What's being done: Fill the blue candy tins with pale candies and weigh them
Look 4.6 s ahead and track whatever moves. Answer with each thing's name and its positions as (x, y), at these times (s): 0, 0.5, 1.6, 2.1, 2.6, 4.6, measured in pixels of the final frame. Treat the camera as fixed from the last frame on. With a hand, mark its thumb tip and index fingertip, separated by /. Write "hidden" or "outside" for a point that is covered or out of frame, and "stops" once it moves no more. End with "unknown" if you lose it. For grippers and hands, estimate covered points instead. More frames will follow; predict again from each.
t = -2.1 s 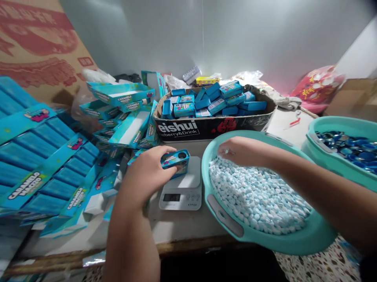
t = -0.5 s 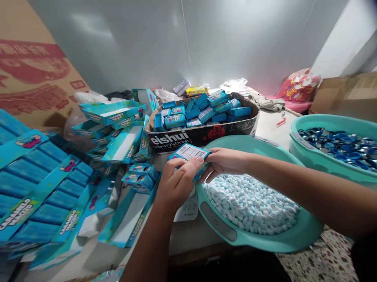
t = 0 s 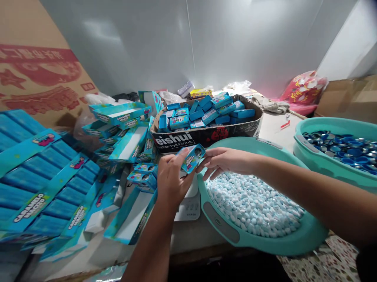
blue candy tin: (193, 159) (178, 170) (179, 171) (165, 182) (137, 193) (126, 180)
left hand: (193, 166)/(187, 149) (181, 171)/(179, 158) (167, 157)/(147, 143) (169, 187)/(169, 173) (129, 197)/(143, 185) (179, 158)/(166, 136)
right hand: (205, 167)/(196, 166) (220, 183)/(217, 180) (226, 186)/(216, 182) (227, 184)/(217, 182) (231, 184)/(216, 182) (217, 152)/(190, 142)

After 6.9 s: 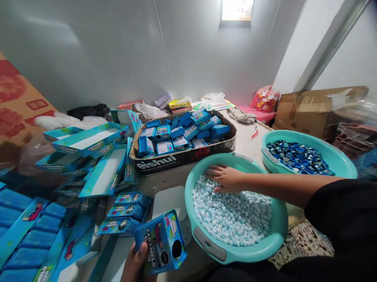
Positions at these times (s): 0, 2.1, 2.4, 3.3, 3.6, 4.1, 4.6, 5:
blue candy tin: (161, 243) (205, 164) (207, 165) (216, 174) stops
handful of pale candies: hidden hidden (226, 192) (231, 148) (232, 153) (231, 154) (229, 156) (229, 157)
left hand: (146, 239)/(143, 219) (213, 170)/(205, 163) (212, 173)/(206, 162) (215, 185)/(215, 171) (217, 186)/(218, 173) stops

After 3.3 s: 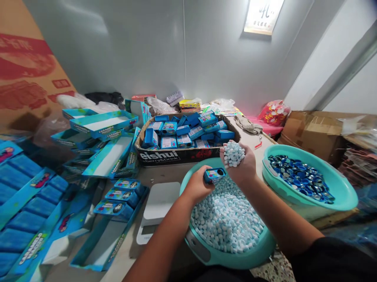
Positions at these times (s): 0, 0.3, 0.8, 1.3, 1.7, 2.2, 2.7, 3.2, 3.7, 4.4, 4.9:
blue candy tin: (214, 176) (216, 177) (215, 178) (214, 178) (215, 178) (214, 179) (215, 178) (214, 177) (214, 176) (206, 170) (206, 171)
handful of pale candies: (233, 154) (234, 158) (232, 159) (230, 160) (230, 162) (229, 161) (229, 160) (231, 162) hidden hidden hidden
left hand: (212, 186)/(214, 173) (213, 187)/(216, 175) (214, 188)/(216, 175) (212, 188)/(215, 177) (211, 188)/(215, 177) (211, 188)/(215, 176) (213, 186)/(215, 175) (213, 186)/(215, 174) (212, 185)/(215, 173) (211, 178)/(208, 166) (212, 179)/(209, 167)
right hand: (238, 144)/(233, 141) (238, 149)/(234, 146) (236, 150)/(233, 148) (235, 150)/(232, 150) (234, 150)/(231, 151) (232, 150)/(229, 153) (232, 150)/(229, 153) (231, 149)/(228, 158) (232, 147)/(219, 156) (214, 160)/(210, 158) (214, 158)/(210, 161)

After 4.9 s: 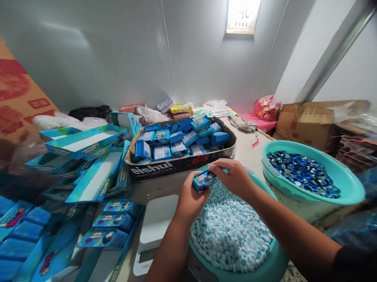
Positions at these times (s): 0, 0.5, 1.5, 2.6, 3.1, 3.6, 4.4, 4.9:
blue candy tin: (204, 180) (203, 179) (159, 209) (159, 209) (154, 201) (203, 185) (199, 183) (216, 204)
left hand: (210, 189)/(206, 175) (211, 188)/(205, 175) (137, 209)/(133, 192) (116, 207)/(120, 205) (162, 203)/(151, 186) (210, 187)/(199, 173) (204, 184)/(194, 175) (222, 210)/(215, 194)
right hand: (210, 167)/(206, 170) (213, 160)/(208, 160) (206, 217)/(200, 210) (200, 201)/(199, 198) (207, 204)/(202, 192) (200, 202)/(194, 200) (208, 219)/(215, 209) (211, 165)/(215, 172)

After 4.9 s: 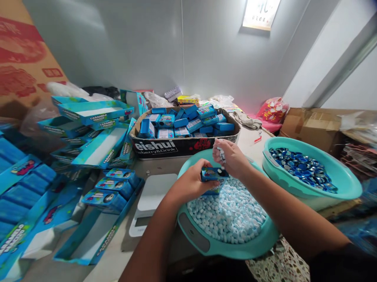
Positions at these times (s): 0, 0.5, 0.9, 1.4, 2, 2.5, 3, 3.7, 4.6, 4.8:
blue candy tin: (214, 179) (212, 176) (212, 175) (210, 171) (208, 168) (205, 166) (200, 164) (197, 160) (154, 179) (154, 179)
handful of pale candies: (221, 154) (222, 154) (220, 154) (214, 158) hidden hidden hidden hidden hidden hidden
left hand: (219, 184)/(214, 171) (218, 181)/(212, 169) (218, 180)/(211, 166) (216, 177)/(212, 166) (212, 171)/(209, 161) (210, 168)/(213, 162) (205, 163)/(200, 155) (202, 161)/(194, 149) (137, 156)/(141, 157) (133, 156)/(140, 158)
right hand: (215, 139)/(217, 149) (217, 138)/(216, 148) (219, 139)/(217, 151) (217, 144)/(216, 152) (222, 139)/(218, 151) (224, 137)/(217, 150) (220, 139)/(209, 153) (213, 141)/(207, 143) (198, 193)/(196, 192) (196, 187)/(195, 190)

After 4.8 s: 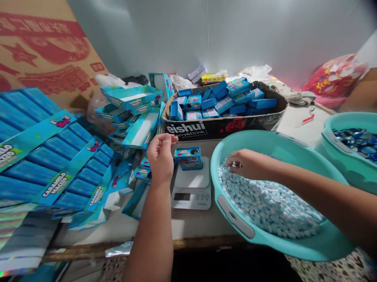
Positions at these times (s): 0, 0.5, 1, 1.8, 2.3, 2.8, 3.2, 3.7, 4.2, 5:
blue candy tin: (188, 158) (190, 159) (209, 145) (196, 151) (194, 160) (194, 160) (194, 160) (196, 157) (142, 188) (147, 186)
left hand: (168, 135)/(174, 138) (191, 147)/(186, 138) (214, 163)/(227, 159) (201, 153)/(190, 134) (187, 139)/(188, 137) (180, 136)/(182, 138) (191, 141)/(189, 142) (205, 164)/(199, 150) (147, 197)/(145, 181) (151, 185)/(145, 176)
right hand: (230, 170)/(229, 172) (230, 167)/(227, 168) (235, 136)/(226, 147) (224, 153)/(225, 164) (229, 177)/(225, 168) (235, 175)/(234, 176) (234, 175)/(234, 176) (230, 176)/(230, 174) (231, 179)/(230, 174) (234, 179)/(229, 172)

